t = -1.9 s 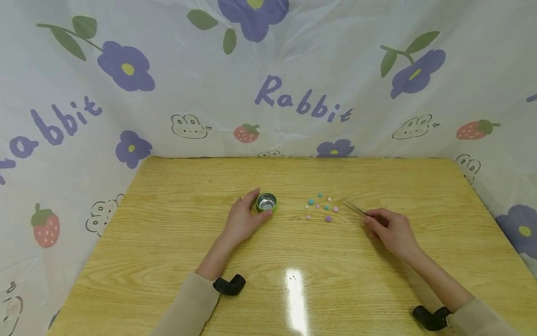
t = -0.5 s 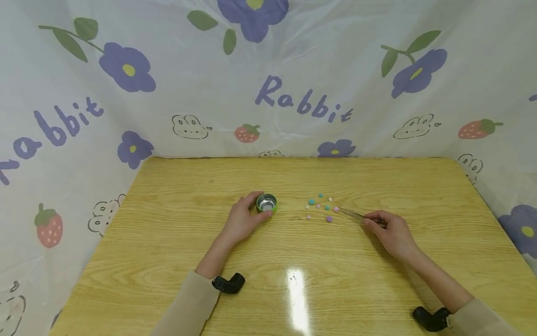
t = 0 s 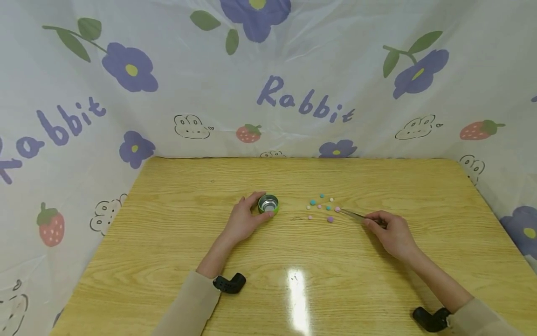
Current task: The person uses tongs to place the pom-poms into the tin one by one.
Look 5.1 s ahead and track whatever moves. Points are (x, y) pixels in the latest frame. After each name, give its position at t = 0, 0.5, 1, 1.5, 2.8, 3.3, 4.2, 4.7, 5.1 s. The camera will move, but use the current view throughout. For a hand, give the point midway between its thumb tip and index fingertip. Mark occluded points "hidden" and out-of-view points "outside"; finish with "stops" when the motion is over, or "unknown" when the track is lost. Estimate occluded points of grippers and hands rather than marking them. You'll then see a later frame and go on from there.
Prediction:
metal tweezers: (362, 217) (362, 211) (343, 204) (311, 201) (297, 204) (314, 201) (350, 203) (357, 205) (356, 205)
large pink pom-pom: (337, 209) (337, 203) (319, 195) (285, 193) hidden hidden hidden hidden hidden
right hand: (356, 219) (355, 213) (337, 206) (306, 203) (291, 206) (308, 204) (345, 205) (351, 207) (350, 207)

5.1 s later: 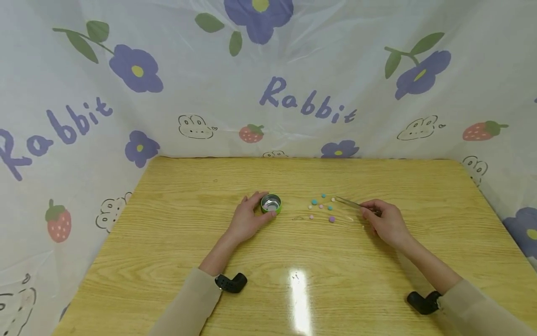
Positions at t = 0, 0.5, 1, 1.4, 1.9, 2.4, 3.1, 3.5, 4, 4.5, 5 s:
metal tweezers: (357, 205) (357, 206) (356, 206) (356, 206) (354, 203) (338, 201) (305, 200) (298, 202) (300, 203) (303, 202) (319, 200)
small white pom-pom: (333, 199) (333, 199) (333, 199) (334, 199) (331, 198) (316, 195) (283, 196) (277, 199) hidden hidden hidden
right hand: (351, 207) (350, 207) (349, 208) (349, 209) (348, 207) (334, 205) (302, 203) (293, 205) (295, 205) (298, 205) (314, 203)

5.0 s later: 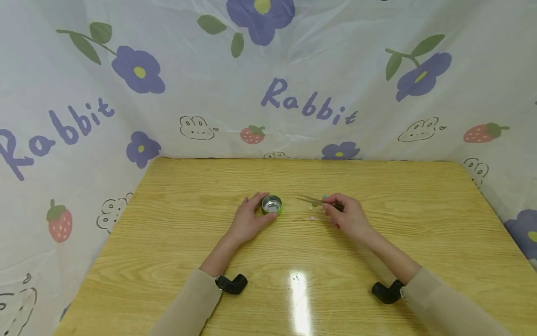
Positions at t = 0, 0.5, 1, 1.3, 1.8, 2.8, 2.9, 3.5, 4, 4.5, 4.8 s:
metal tweezers: (320, 202) (342, 200) (347, 201) (346, 202) (346, 201) (346, 202) (346, 201) (336, 198) (322, 201) (307, 204) (301, 204)
small teal pom-pom: (324, 197) (324, 197) (324, 197) (324, 197) (325, 197) (326, 196) (325, 196) (315, 192) (299, 195) (285, 199) (279, 199)
right hand: (314, 205) (335, 202) (341, 203) (340, 203) (340, 204) (340, 204) (340, 204) (331, 201) (316, 204) (302, 206) (296, 207)

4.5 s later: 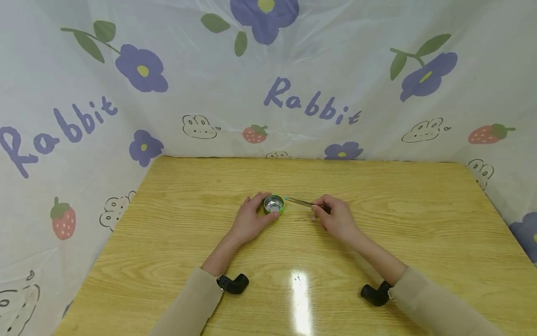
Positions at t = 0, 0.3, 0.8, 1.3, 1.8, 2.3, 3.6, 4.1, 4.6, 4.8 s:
metal tweezers: (309, 204) (303, 204) (300, 206) (299, 207) (299, 207) (307, 204) (349, 212) (355, 215) stops
right hand: (304, 206) (299, 207) (294, 208) (294, 209) (292, 209) (303, 206) (343, 213) (348, 217) stops

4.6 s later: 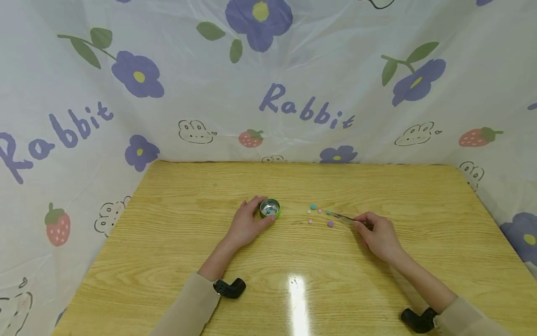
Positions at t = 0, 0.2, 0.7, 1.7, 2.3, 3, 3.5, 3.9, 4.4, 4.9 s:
metal tweezers: (351, 219) (350, 219) (348, 217) (337, 213) (326, 211) (309, 208) (301, 209) (297, 209) (300, 208) (314, 208)
small teal pom-pom: (329, 213) (329, 213) (325, 211) (315, 207) (303, 204) (288, 203) (280, 204) (275, 206) hidden hidden
right hand: (344, 221) (344, 222) (340, 220) (329, 215) (319, 213) (305, 210) (296, 212) (291, 211) (294, 211) (308, 211)

